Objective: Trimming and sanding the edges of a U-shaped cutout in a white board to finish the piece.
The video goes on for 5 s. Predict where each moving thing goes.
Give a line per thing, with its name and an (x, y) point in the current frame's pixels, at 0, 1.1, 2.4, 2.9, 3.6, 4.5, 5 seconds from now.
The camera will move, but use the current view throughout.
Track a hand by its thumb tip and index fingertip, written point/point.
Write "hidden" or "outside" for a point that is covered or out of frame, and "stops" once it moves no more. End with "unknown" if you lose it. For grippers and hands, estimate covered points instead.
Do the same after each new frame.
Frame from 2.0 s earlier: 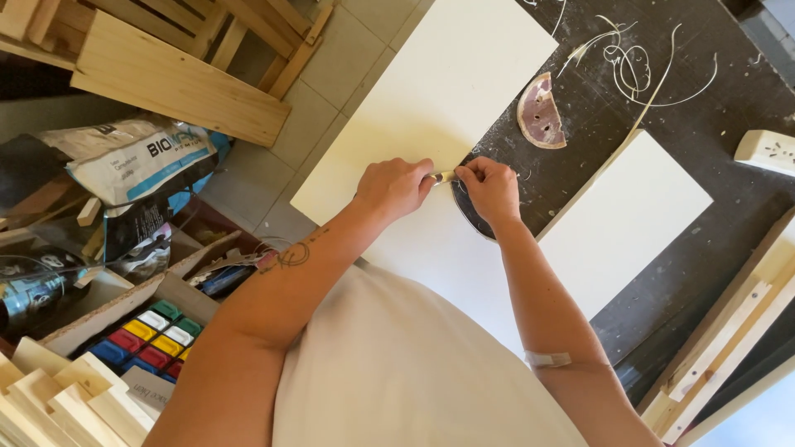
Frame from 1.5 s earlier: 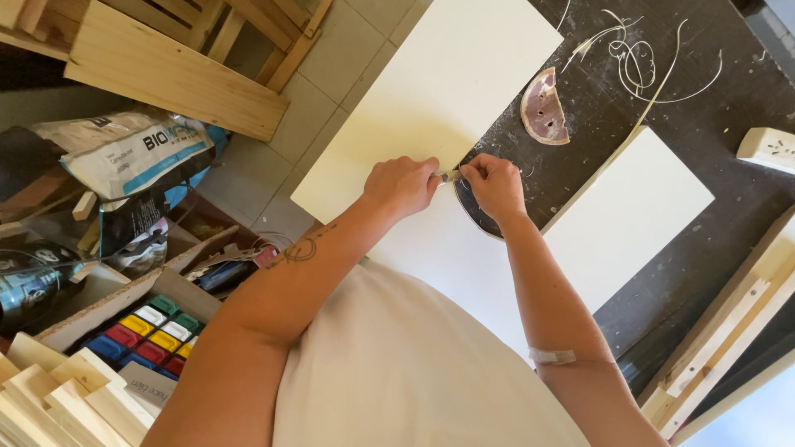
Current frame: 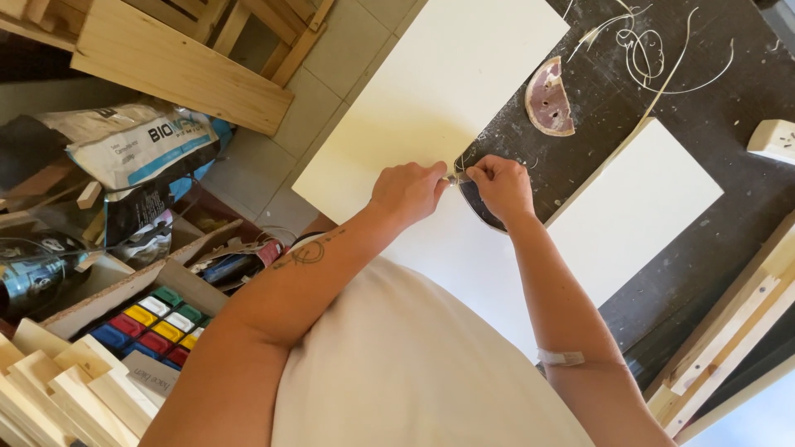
utility knife with black handle: (447, 179) (460, 203) (395, 211) (399, 231) (413, 243) (415, 213) (414, 137)
left hand: (438, 184)/(438, 181) (450, 208)/(449, 202) (391, 213)/(379, 220) (400, 249)/(410, 201) (405, 258)/(417, 223) (411, 225)/(397, 219) (408, 158)/(402, 134)
right hand: (471, 172)/(473, 177) (479, 196)/(482, 199) (461, 185)/(462, 186) (464, 207)/(466, 195) (495, 261)/(535, 236) (629, 157)/(689, 152) (557, 229)/(617, 223)

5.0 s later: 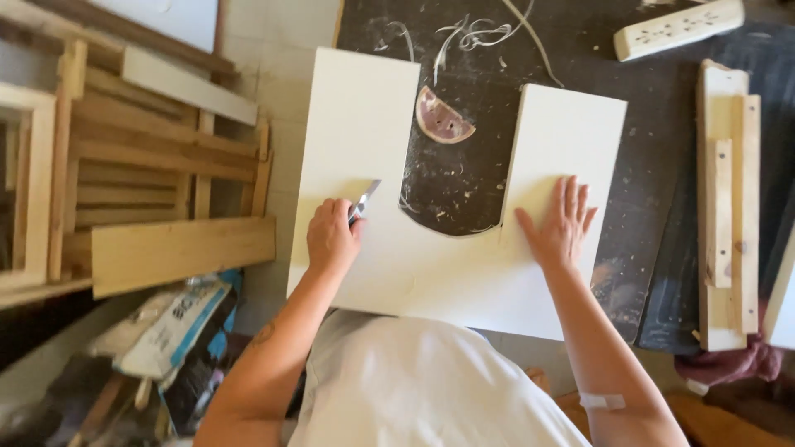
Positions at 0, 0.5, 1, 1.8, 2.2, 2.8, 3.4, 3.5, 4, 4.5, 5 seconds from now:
utility knife with black handle: (358, 209) (349, 214) (342, 218) stops
half-round piece of sandpaper: (441, 119) (460, 128) (503, 218) (504, 223) (508, 208) (522, 133) (516, 157) (524, 115) (529, 105) (520, 146) (511, 194)
left hand: (365, 225)/(348, 211) (449, 117)/(452, 109) (507, 211)/(500, 205) (507, 209)/(501, 207) (508, 196)/(505, 198) (520, 131)/(512, 132) (518, 143)/(508, 143) (522, 113)/(511, 114) (531, 99)/(516, 102) (523, 124)/(510, 128) (511, 186)/(502, 186)
right hand: (515, 211)/(560, 179) (511, 216)/(540, 188) (550, 183)/(578, 154) stops

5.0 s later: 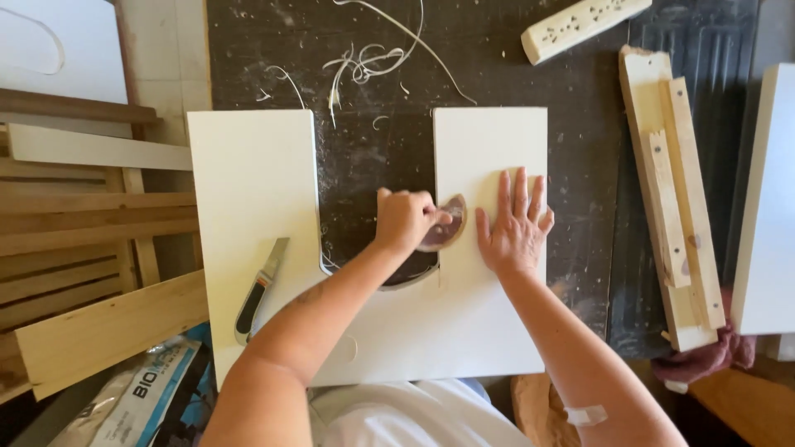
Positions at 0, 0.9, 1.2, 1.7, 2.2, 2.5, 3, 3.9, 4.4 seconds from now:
half-round piece of sandpaper: (445, 223) (437, 253) (444, 251) (443, 229) (443, 258) (443, 158) (443, 152) (344, 264) (365, 317)
left hand: (442, 215)/(434, 216) (441, 250)/(431, 241) (445, 242)/(433, 237) (442, 219)/(432, 224) (442, 239)/(436, 242) (437, 142)/(429, 147) (449, 128)/(436, 132) (337, 250)/(334, 247) (355, 316)/(355, 302)
right hand: (478, 210)/(503, 174) (496, 181)/(529, 145) (495, 182)/(529, 145) (498, 178)/(531, 144) (497, 179)/(530, 143) (497, 183)/(530, 146) (496, 183)/(528, 145) (457, 247)/(470, 206) (430, 317)/(429, 275)

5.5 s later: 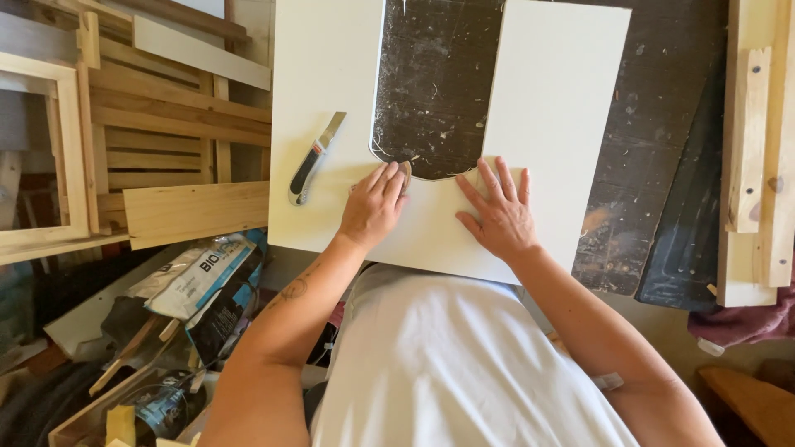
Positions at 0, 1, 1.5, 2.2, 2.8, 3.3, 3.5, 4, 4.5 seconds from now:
utility knife with black handle: (314, 158) (378, 216) (394, 226) (427, 207) (430, 202) (431, 203) (431, 201) (433, 205) (441, 202)
half-round piece of sandpaper: (401, 174) (388, 204) stops
left hand: (406, 191)/(402, 175) (388, 233)/(372, 213) (403, 245)/(391, 222) (437, 224)/(420, 201) (442, 215)/(422, 195) (441, 211)/(422, 192) (444, 212)/(425, 191) (444, 213)/(427, 194) (453, 211)/(434, 192)
right hand: (457, 214)/(458, 179) (457, 213)/(455, 183) (452, 213)/(446, 183) (459, 181)/(444, 166) (471, 218)/(417, 175) (470, 215)/(418, 174) (474, 217)/(422, 174) (474, 218)/(425, 172) (474, 212)/(430, 168)

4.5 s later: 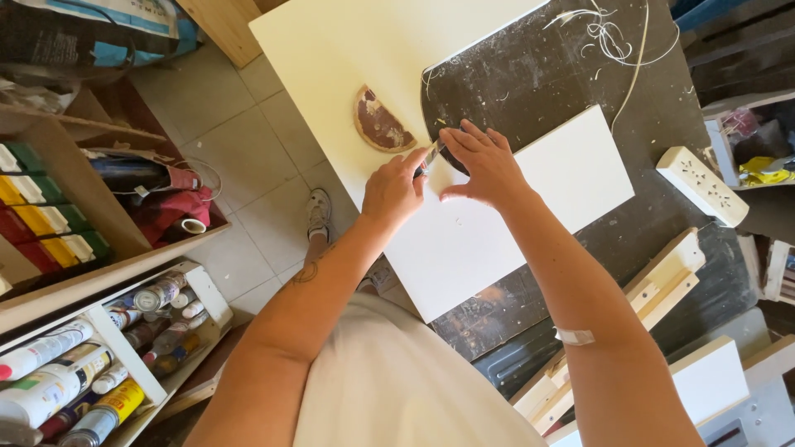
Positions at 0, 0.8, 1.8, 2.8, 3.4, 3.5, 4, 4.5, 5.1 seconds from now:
utility knife with black handle: (424, 164) (430, 170) (441, 178) (450, 187) (456, 197) (457, 199) (430, 209) (425, 233) (463, 142)
left hand: (424, 181)/(427, 152) (426, 186)/(430, 159) (438, 196)/(440, 169) (446, 201)/(450, 177) (455, 211)/(455, 188) (457, 211)/(457, 190) (436, 227)/(430, 202) (421, 248)/(420, 229) (449, 145)/(457, 141)
right hand: (435, 198)/(442, 135) (440, 195)/(447, 142) (439, 195)/(455, 149) (455, 202)/(463, 159) (455, 201)/(468, 165) (455, 202)/(469, 164) (479, 184)/(483, 187) (467, 199)/(474, 177) (469, 194)/(497, 177)

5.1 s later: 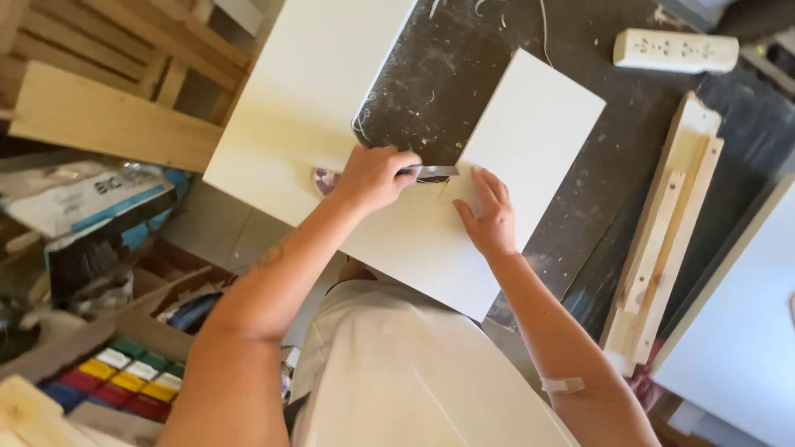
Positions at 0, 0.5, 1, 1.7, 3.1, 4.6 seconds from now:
utility knife with black handle: (420, 171) (436, 168) (437, 172) (402, 248) (426, 253) (426, 253)
half-round piece of sandpaper: (325, 181) (325, 181) (325, 181) (325, 181) (352, 155) (414, 181)
left hand: (412, 177)/(417, 168) (427, 161)/(436, 157) (427, 165)/(439, 159) (394, 244)/(399, 242) (392, 215)/(388, 152) (460, 241)/(451, 182)
right hand: (455, 202)/(471, 173) (436, 199)/(461, 170) (436, 201)/(457, 174) (430, 205)/(441, 177) (462, 202)/(482, 169) (463, 204)/(484, 170)

